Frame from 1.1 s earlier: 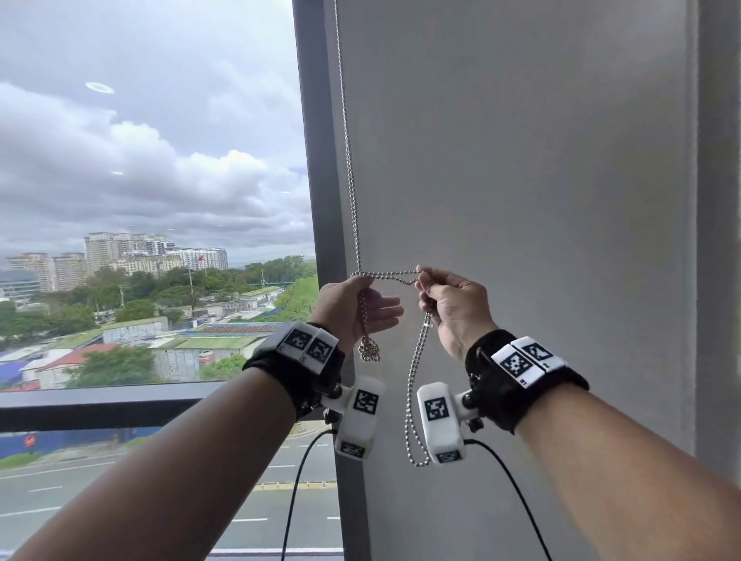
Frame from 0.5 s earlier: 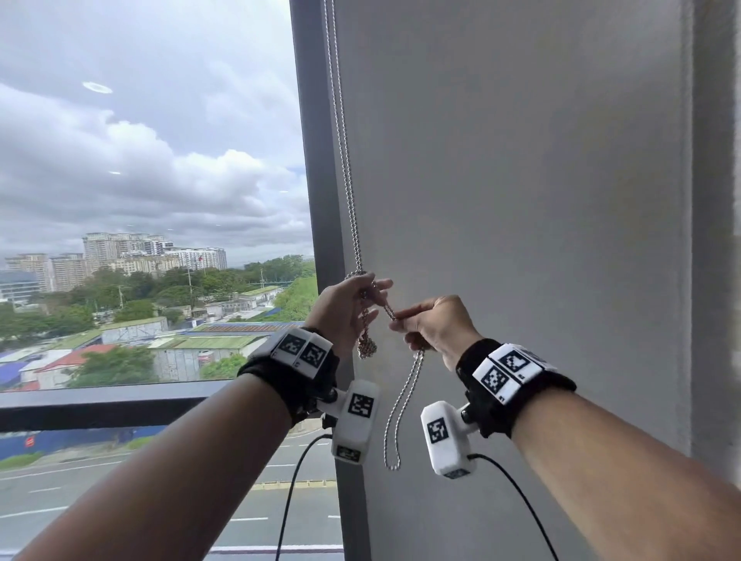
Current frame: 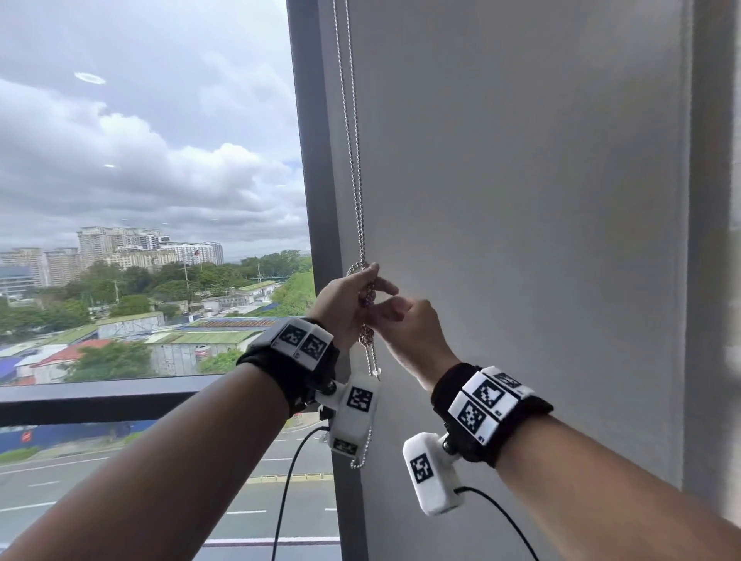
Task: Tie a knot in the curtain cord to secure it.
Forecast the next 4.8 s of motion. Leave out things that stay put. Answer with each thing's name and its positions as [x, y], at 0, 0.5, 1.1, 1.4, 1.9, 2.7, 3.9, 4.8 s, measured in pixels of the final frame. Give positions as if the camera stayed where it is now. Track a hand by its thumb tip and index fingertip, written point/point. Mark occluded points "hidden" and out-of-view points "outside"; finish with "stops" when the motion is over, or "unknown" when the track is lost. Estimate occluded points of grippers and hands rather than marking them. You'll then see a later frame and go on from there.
silver beaded curtain cord: [362, 270] [364, 273] [391, 306] [401, 309] [394, 310] [382, 313] [377, 331] [380, 331]
left hand: [380, 266]/[393, 292] [367, 289]/[376, 287] [359, 331]/[357, 347] [352, 339]/[346, 349] [361, 331]/[366, 340] [376, 312]/[384, 320] [375, 340]/[387, 348] [382, 366]/[391, 370]
right hand: [360, 313]/[366, 318] [384, 319]/[388, 327] [391, 314]/[393, 322] [401, 313]/[403, 320] [392, 318]/[393, 321] [379, 324]/[380, 332] [391, 314]/[388, 322] [370, 347]/[375, 345]

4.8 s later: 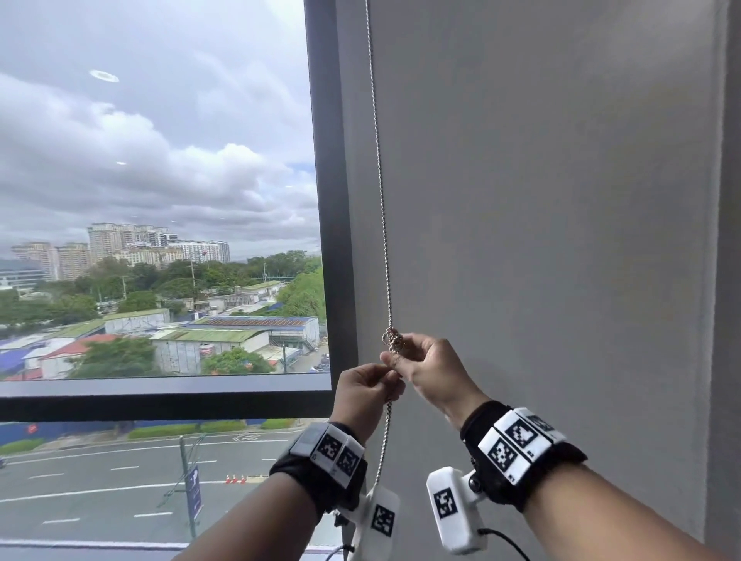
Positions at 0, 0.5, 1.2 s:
silver beaded curtain cord: [393, 338] [383, 332] [386, 324]
left hand: [394, 374]/[403, 379] [390, 403]/[397, 402] [388, 394]/[389, 380]
right hand: [382, 354]/[387, 352] [378, 374]/[377, 377] [382, 370]/[383, 373]

